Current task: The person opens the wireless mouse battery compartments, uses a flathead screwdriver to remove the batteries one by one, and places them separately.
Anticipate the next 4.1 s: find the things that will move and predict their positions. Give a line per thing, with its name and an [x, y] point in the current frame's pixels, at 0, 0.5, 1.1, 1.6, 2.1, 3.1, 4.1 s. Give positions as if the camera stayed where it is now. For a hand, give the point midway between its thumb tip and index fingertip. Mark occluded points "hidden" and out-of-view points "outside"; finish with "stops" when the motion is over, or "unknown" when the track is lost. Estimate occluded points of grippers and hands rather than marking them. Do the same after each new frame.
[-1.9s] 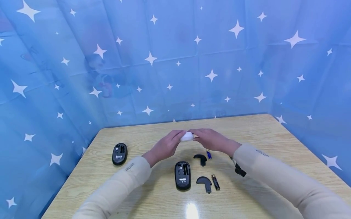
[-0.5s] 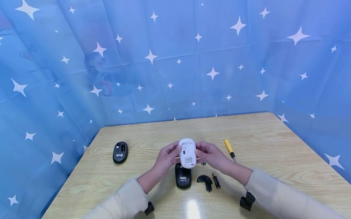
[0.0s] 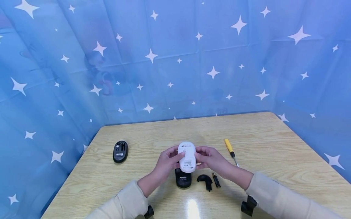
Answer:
white wireless mouse: [187, 157] [188, 159] [189, 162] [189, 163] stops
white battery cover: [188, 146] [189, 148] [188, 151] [189, 152] [190, 152] [189, 146] [197, 127]
left hand: [188, 150] [190, 153] [191, 155] [191, 156] stops
right hand: [197, 153] [198, 154] [194, 151] [193, 154] [194, 154] [193, 147] [201, 127]

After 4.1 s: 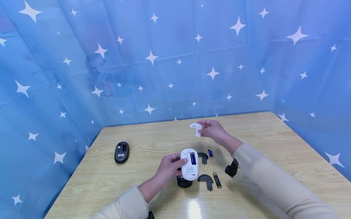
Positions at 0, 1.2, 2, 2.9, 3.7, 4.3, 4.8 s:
white battery cover: [197, 127] [199, 137] [199, 139] stops
right hand: [202, 127] [204, 137] [205, 139] [206, 139] [217, 129] [231, 134] [233, 140]

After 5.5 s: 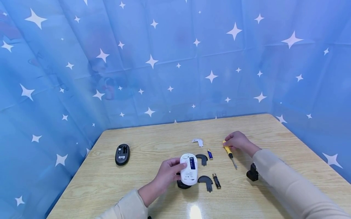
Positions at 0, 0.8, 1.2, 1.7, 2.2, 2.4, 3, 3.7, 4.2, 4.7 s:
yellow-handled flathead screwdriver: [229, 152] [228, 149] [224, 144] [218, 140] [208, 136] [204, 137] [198, 141] [193, 149] [195, 144] [197, 141]
right hand: [229, 143] [229, 139] [228, 133] [225, 128] [216, 122] [211, 122] [205, 128] [195, 144] [197, 135] [200, 130]

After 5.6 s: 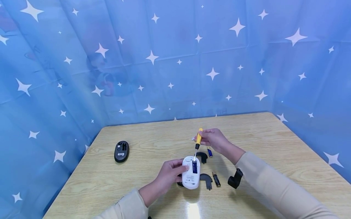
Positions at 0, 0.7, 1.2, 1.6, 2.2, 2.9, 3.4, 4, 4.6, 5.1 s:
right hand: [203, 134] [203, 137] [203, 130] [201, 127] [199, 132] [206, 133] [205, 136] [205, 137] [207, 134] [204, 128]

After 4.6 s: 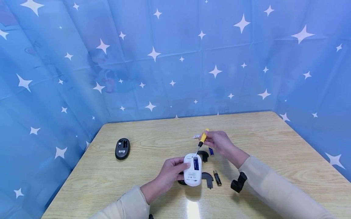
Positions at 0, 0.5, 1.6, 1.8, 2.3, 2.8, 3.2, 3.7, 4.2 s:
yellow-handled flathead screwdriver: [202, 141] [201, 138] [200, 140] [201, 139] [203, 138] [205, 131] [218, 128] [232, 133] [236, 145]
right hand: [209, 133] [206, 127] [203, 128] [206, 127] [210, 128] [212, 118] [226, 114] [238, 121] [239, 133]

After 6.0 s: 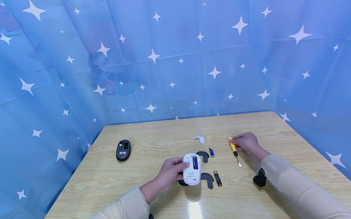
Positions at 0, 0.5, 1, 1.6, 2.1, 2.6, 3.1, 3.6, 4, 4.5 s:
blue battery: [195, 162] [195, 162] [195, 163] [195, 163] [196, 163] [197, 165] [198, 167] [198, 168] [198, 166] [198, 150]
right hand: [236, 141] [236, 141] [237, 141] [225, 139] [209, 147] [202, 156] [200, 162] [200, 164] [201, 160] [203, 145]

